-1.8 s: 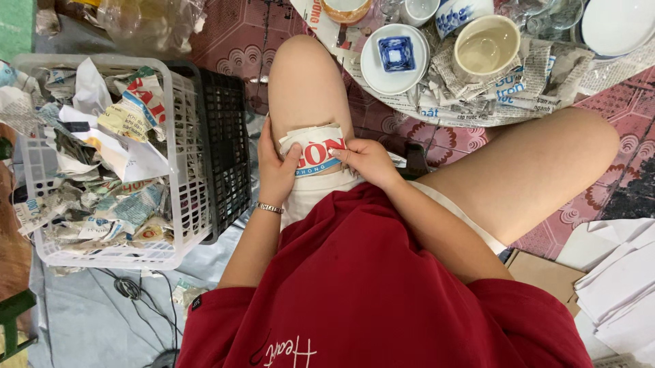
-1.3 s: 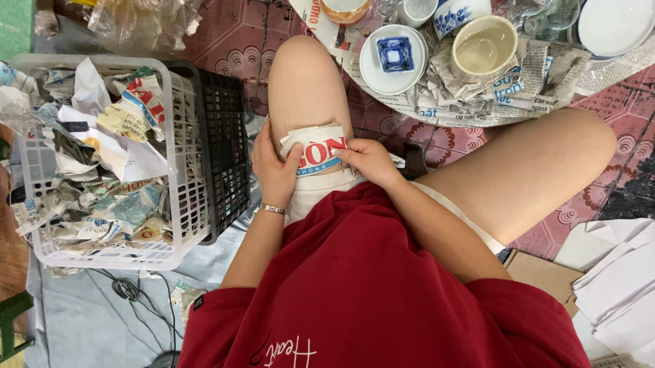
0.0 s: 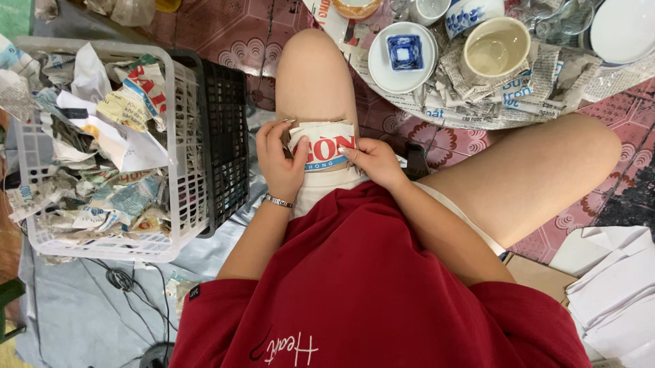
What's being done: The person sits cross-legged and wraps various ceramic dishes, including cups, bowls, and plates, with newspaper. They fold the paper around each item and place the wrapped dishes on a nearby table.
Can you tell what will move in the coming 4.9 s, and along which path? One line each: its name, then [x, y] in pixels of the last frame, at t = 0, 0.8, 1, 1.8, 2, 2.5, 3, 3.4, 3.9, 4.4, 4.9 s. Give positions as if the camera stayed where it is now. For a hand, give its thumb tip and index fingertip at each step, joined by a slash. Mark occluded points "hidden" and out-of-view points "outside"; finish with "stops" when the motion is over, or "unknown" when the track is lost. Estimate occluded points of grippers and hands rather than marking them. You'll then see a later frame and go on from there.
folded newspaper with red lettering: [322, 146] [561, 128] [516, 144] [504, 92] [520, 82] [521, 96] [508, 87] stops
beige ceramic cup: [496, 49] [496, 49] [496, 49] [509, 48] [523, 70] [527, 66] [516, 67] [529, 67] [521, 73] [553, 58] [553, 58]
left hand: [305, 140]/[287, 125] [437, 123]/[443, 100] [485, 105]/[503, 78] [506, 88]/[511, 76] [512, 98]/[522, 90] [517, 107]/[526, 88] [502, 102]/[506, 97] [506, 102]/[522, 91] [494, 105]/[497, 102] [483, 117]/[516, 93] [365, 96]/[359, 67]
right hand: [345, 151]/[344, 157] [552, 150]/[548, 139] [559, 156]/[547, 138] [534, 95]/[531, 101] [539, 82]/[538, 97] [543, 103]/[548, 108] [501, 137]/[556, 82] [461, 131]/[528, 87] [465, 127]/[535, 80] [470, 134]/[546, 84] [648, 103]/outside

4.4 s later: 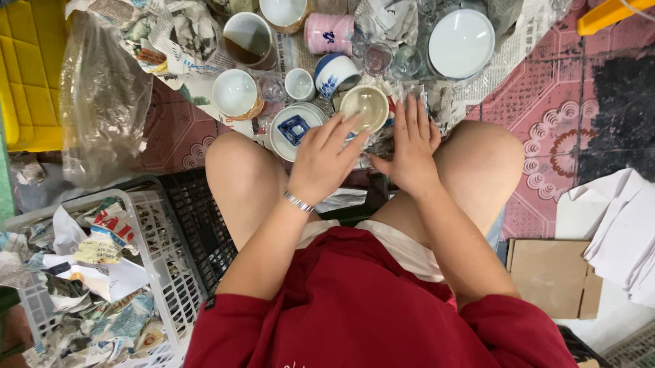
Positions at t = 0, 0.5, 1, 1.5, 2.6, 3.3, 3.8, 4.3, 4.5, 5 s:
newspaper sheet with blue headline: [194, 34] [194, 34] [194, 34] [194, 34] [201, 44] [280, 108] [385, 222] [374, 203] [387, 187] [396, 190]
clear glass cup: hidden hidden hidden hidden hidden hidden hidden hidden [327, 218] [181, 132]
left hand: [353, 155]/[363, 130] [259, 173]/[241, 157] [259, 166]/[244, 148] [253, 161]/[242, 144] [243, 164]/[234, 150] [248, 171]/[240, 158] [350, 228]/[362, 209] [348, 208]/[342, 205] [322, 193]/[317, 179] [174, 122]/[164, 108]
right hand: [373, 160]/[403, 103] [472, 94]/[492, 66] outside [222, 26]/[200, 4] [237, 64]/[198, 29] [302, 138]/[301, 63] [411, 223]/[398, 193] [405, 188]/[394, 186] [418, 182]/[404, 177] [436, 180]/[426, 173]

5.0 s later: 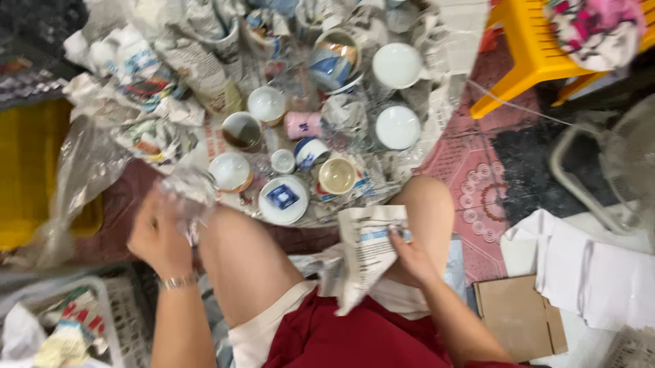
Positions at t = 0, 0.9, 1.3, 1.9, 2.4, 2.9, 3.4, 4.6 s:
newspaper sheet with blue headline: [363, 250] [372, 271] [363, 264] [305, 254] [273, 295] [265, 317] [250, 307] [242, 283]
clear glass cup: [189, 197] [195, 146] [207, 148] [207, 140] hidden hidden hidden hidden
left hand: [170, 200]/[162, 189] [184, 144]/[184, 150] [199, 162]/[180, 164] [318, 279]/[315, 241] [256, 319]/[251, 303] [245, 331]/[247, 310] [247, 356]/[227, 341] [244, 307]/[231, 300]
right hand: [394, 235]/[384, 232] [396, 250]/[386, 250] [387, 243]/[379, 243] [331, 256]/[326, 234] [311, 287]/[297, 275] [304, 299]/[284, 298] [299, 301]/[288, 284] [290, 281]/[280, 269]

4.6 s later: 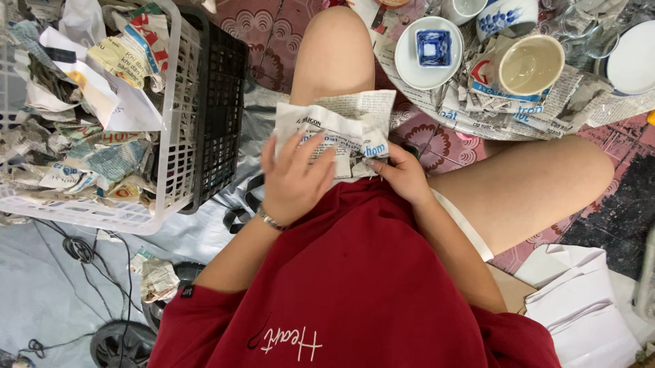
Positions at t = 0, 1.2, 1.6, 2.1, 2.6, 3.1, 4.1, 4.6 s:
newspaper sheet with blue headline: [336, 133] [341, 130] [340, 133] [345, 131] [349, 131] [347, 132] [339, 136] [350, 136]
left hand: [330, 161]/[327, 146] [353, 171]/[346, 130] [357, 163]/[350, 123] [357, 162]/[347, 123] [356, 158]/[346, 123] [360, 156]/[351, 119] [315, 178]/[314, 161] [338, 167]/[333, 153]
right hand: [370, 164]/[368, 145] [381, 130]/[374, 133] [380, 129]/[375, 135] [388, 119]/[393, 131] [392, 167]/[385, 161] [367, 174]/[372, 166] [378, 173]/[361, 156] [379, 147]/[369, 153]

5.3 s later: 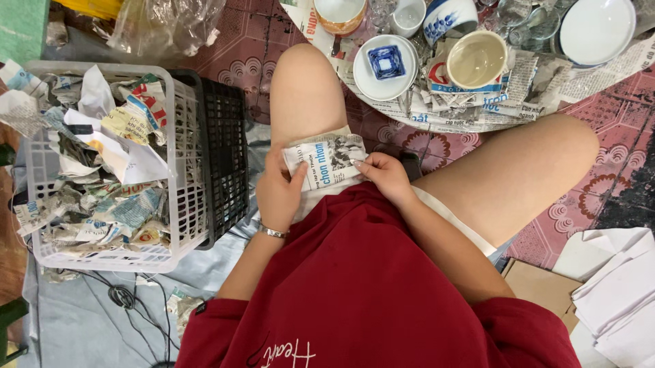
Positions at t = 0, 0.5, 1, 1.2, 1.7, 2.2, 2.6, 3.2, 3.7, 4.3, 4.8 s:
newspaper sheet with blue headline: [325, 162] [331, 162] [339, 157] [337, 151] [327, 161] [313, 166] [312, 166] [322, 172] [349, 165] [448, 179] [582, 176]
left hand: [304, 165]/[283, 149] [335, 173]/[325, 138] [332, 183]/[314, 143] [333, 174]/[311, 139] [333, 176]/[312, 141] [298, 164]/[295, 136] [297, 157]/[286, 128] [308, 152]/[295, 124] [338, 158]/[327, 126] [440, 177]/[436, 169] [461, 125]/[482, 91]
right hand: [358, 164]/[363, 172] [357, 156]/[354, 152] [374, 139]/[368, 138] [378, 160]/[368, 156] [351, 177]/[344, 155] [329, 196]/[311, 174] [323, 208]/[307, 192] [354, 176]/[352, 168] [364, 176]/[363, 169] [450, 189]/[452, 179] [584, 191]/[587, 172]

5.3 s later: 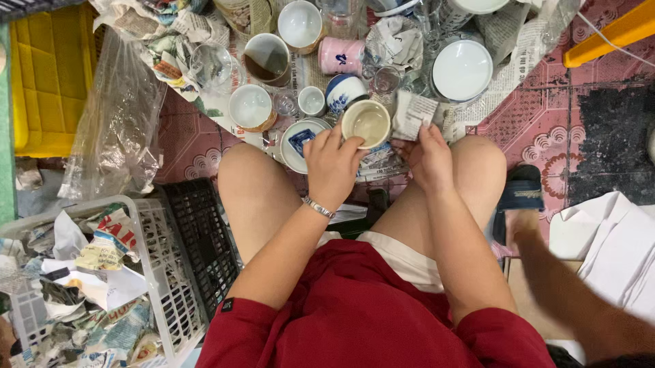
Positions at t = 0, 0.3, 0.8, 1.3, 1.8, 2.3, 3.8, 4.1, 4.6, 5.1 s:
beige ceramic cup: [365, 124] [357, 120] [375, 116] [380, 121] [379, 120] [380, 126] [398, 137] stops
newspaper sheet with blue headline: [413, 114] [403, 120] [405, 119] [368, 128] stops
left hand: [363, 154]/[359, 141] [355, 154]/[354, 139] [365, 142]/[365, 130] [368, 141]/[366, 131] [370, 146]/[372, 122] [317, 192]/[317, 171] [282, 213]/[282, 195] [291, 210]/[287, 193] [290, 207]/[286, 198] [285, 206]/[282, 199]
right hand: [425, 125]/[412, 118] [401, 129]/[399, 128] [395, 143]/[403, 133] [390, 154]/[392, 127] [389, 160]/[390, 123] [384, 164]/[392, 136] [401, 172]/[420, 141] [443, 163]/[466, 134] [445, 106]/[452, 86] [290, 38]/[279, 10]

